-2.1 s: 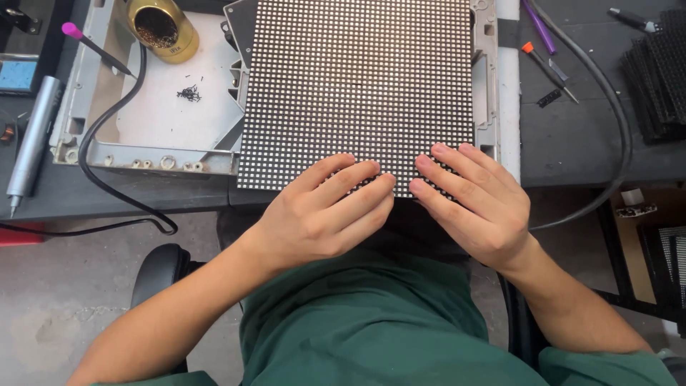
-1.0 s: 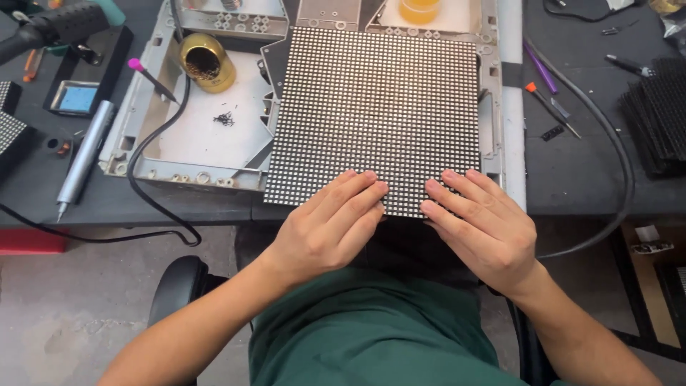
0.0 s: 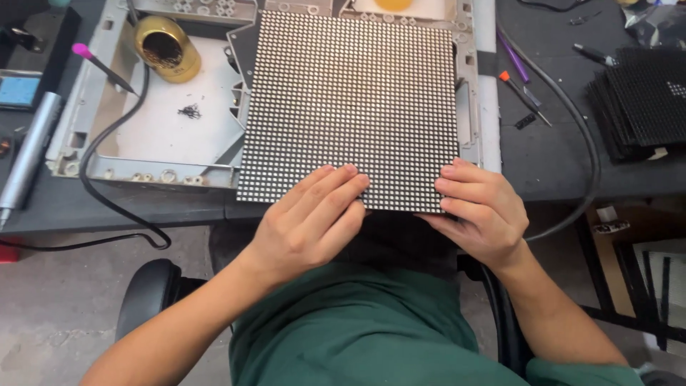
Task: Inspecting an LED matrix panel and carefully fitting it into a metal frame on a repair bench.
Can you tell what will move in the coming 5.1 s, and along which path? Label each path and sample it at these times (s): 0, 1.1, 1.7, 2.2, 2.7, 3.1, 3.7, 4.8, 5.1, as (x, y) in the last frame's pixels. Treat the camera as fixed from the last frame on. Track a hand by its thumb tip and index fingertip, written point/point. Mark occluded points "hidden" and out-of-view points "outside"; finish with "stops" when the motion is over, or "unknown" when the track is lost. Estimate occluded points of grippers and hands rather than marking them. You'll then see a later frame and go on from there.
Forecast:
square LED matrix panel: (352, 105) (356, 113) (353, 105) (364, 110) stops
left hand: (357, 198)/(355, 210) (328, 204)/(333, 199) (302, 204)/(317, 180) (285, 201)/(288, 197) (284, 200)/(294, 190) (290, 199)/(297, 192) (273, 191)/(266, 172) (216, 72)/(206, 74) (331, 93)/(326, 94)
right hand: (417, 211)/(443, 204) (412, 217)/(440, 212) (379, 221)/(365, 156) (381, 209)/(367, 153) (383, 210)/(369, 153) (391, 213)/(375, 149) (375, 231)/(370, 153) (424, 204)/(413, 138) (414, 210)/(403, 144)

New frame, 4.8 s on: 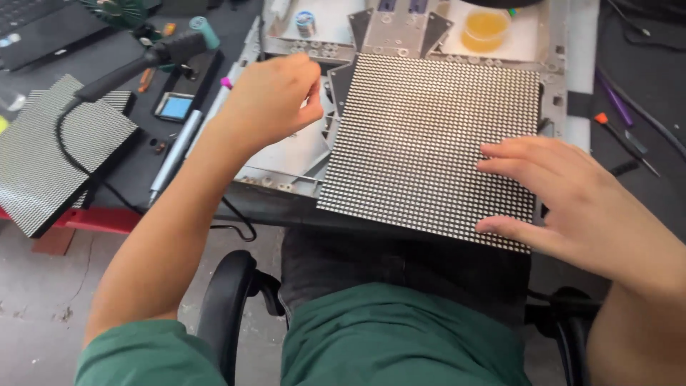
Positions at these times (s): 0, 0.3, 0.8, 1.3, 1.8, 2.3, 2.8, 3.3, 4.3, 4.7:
left hand: (313, 100)/(305, 101) (407, 123)/(402, 123) (428, 134)/(421, 137) (426, 130)/(413, 137) (376, 114)/(375, 117) (268, 109)/(277, 121) (285, 108)/(283, 105) (330, 120)/(329, 121) (333, 119)/(323, 127) (329, 128)/(335, 128)

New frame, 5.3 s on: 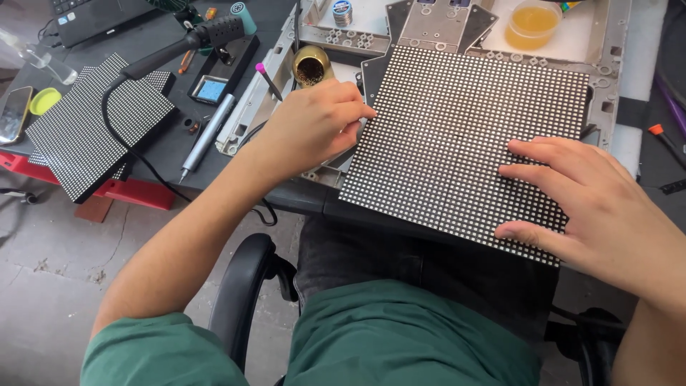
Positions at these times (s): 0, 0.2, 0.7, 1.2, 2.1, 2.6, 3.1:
left hand: (356, 122)/(366, 118) (325, 98)/(333, 100) (319, 114)/(316, 117) (317, 103)/(309, 106) (398, 132)/(392, 134) (427, 126)/(420, 130) (429, 122)/(420, 126)

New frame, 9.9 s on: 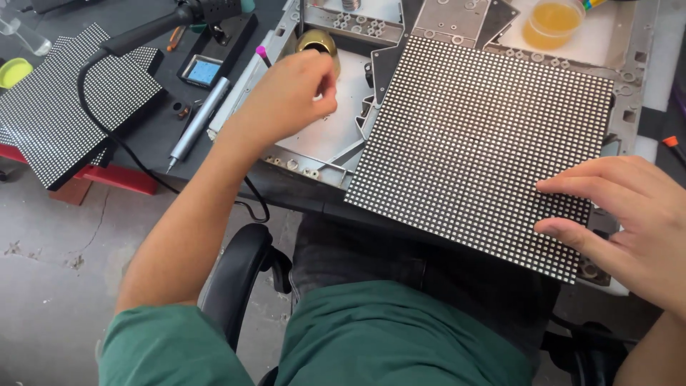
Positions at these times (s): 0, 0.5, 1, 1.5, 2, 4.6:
left hand: (325, 92)/(322, 94) (343, 102)/(339, 97) (366, 136)/(377, 140) (355, 139)/(376, 135) (343, 135)/(377, 148) (439, 157)/(458, 116)
right hand: (542, 228)/(541, 190) (539, 229)/(542, 191) (541, 226)/(543, 191) (538, 227)/(542, 194) (541, 229)/(543, 194) (555, 221)/(558, 195)

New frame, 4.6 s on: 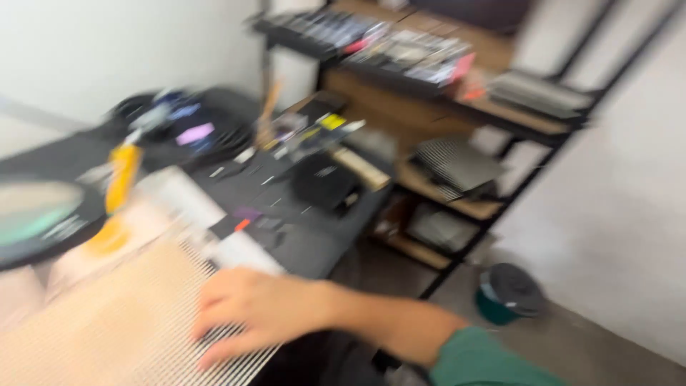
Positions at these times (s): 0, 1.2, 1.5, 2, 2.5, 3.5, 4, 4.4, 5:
left hand: outside/(77, 377) outside outside outside outside outside outside outside outside
right hand: (210, 359)/(197, 341) (228, 359)/(196, 342) stops

